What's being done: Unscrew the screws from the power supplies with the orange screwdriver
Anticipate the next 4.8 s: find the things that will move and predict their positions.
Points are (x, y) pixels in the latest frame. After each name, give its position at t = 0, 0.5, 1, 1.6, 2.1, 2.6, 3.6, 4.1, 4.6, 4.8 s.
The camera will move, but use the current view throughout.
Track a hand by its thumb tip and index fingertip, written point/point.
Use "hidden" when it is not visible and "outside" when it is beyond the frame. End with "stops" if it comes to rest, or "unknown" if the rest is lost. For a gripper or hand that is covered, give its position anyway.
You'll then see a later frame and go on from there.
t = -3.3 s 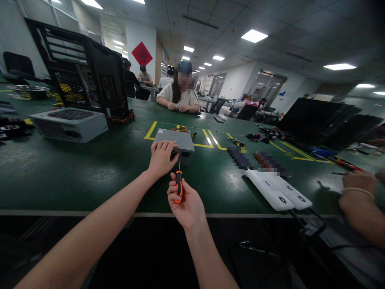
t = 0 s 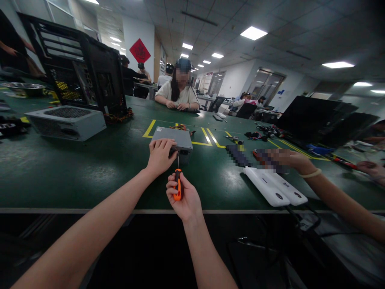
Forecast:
right hand: (180, 174)/(175, 173) (180, 175)/(175, 172) (180, 174)/(175, 172) (181, 174)/(174, 171) (181, 173)/(176, 172) (180, 174)/(177, 173) (177, 181)/(185, 172) (166, 182)/(165, 179) (172, 199)/(172, 184) (171, 199)/(173, 182)

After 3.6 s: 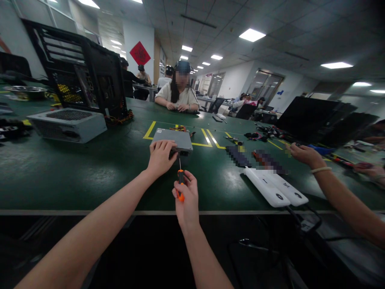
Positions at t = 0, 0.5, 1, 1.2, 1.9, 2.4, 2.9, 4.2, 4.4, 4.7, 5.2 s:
right hand: (177, 182)/(185, 173) (167, 183)/(166, 180) (172, 200)/(172, 185) (172, 200)/(174, 183) (176, 196)/(173, 181) (176, 195)/(173, 181) (175, 197)/(175, 183) (175, 197)/(174, 184) (174, 197)/(176, 183) stops

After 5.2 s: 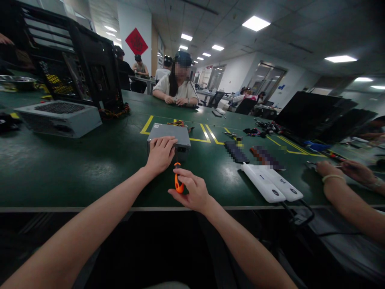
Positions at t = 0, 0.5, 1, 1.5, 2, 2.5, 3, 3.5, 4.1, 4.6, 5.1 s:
orange and black screwdriver: (178, 174) (177, 175) (176, 175) (175, 176) (176, 175) (178, 173) (180, 172) (184, 172) (181, 172) (185, 172) (185, 171)
right hand: (169, 195)/(173, 180) (170, 195)/(173, 178) (170, 194)/(173, 178) (169, 195)/(170, 178) (170, 195)/(169, 180) (172, 193)/(171, 179) (180, 184)/(173, 183) (179, 181)/(180, 177) (178, 183)/(171, 180) (180, 180)/(174, 178) (182, 179)/(178, 177)

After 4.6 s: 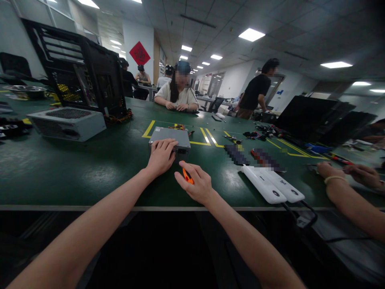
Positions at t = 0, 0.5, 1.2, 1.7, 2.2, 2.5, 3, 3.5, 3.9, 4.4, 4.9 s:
orange and black screwdriver: (185, 171) (185, 170) (187, 169) (184, 172) (186, 172) (184, 173) (185, 173) (182, 173) (179, 174) stops
right hand: (181, 179)/(174, 177) (182, 178)/(178, 176) (184, 177)/(181, 173) (181, 181)/(176, 179) (181, 179)/(176, 176) (180, 181)/(175, 177) (180, 180)/(175, 176) (177, 183)/(174, 180) (174, 191)/(174, 179) stops

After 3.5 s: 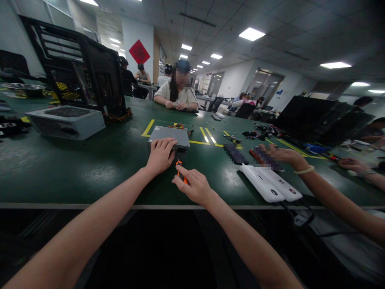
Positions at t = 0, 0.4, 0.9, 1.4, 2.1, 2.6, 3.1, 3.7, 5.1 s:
right hand: (177, 182)/(174, 179) (174, 189)/(173, 178) (174, 190)/(172, 180) (173, 191)/(172, 179) (174, 192)/(173, 177) (172, 192)/(174, 176) (174, 188)/(172, 178) (180, 179)/(178, 175) (181, 177)/(178, 174)

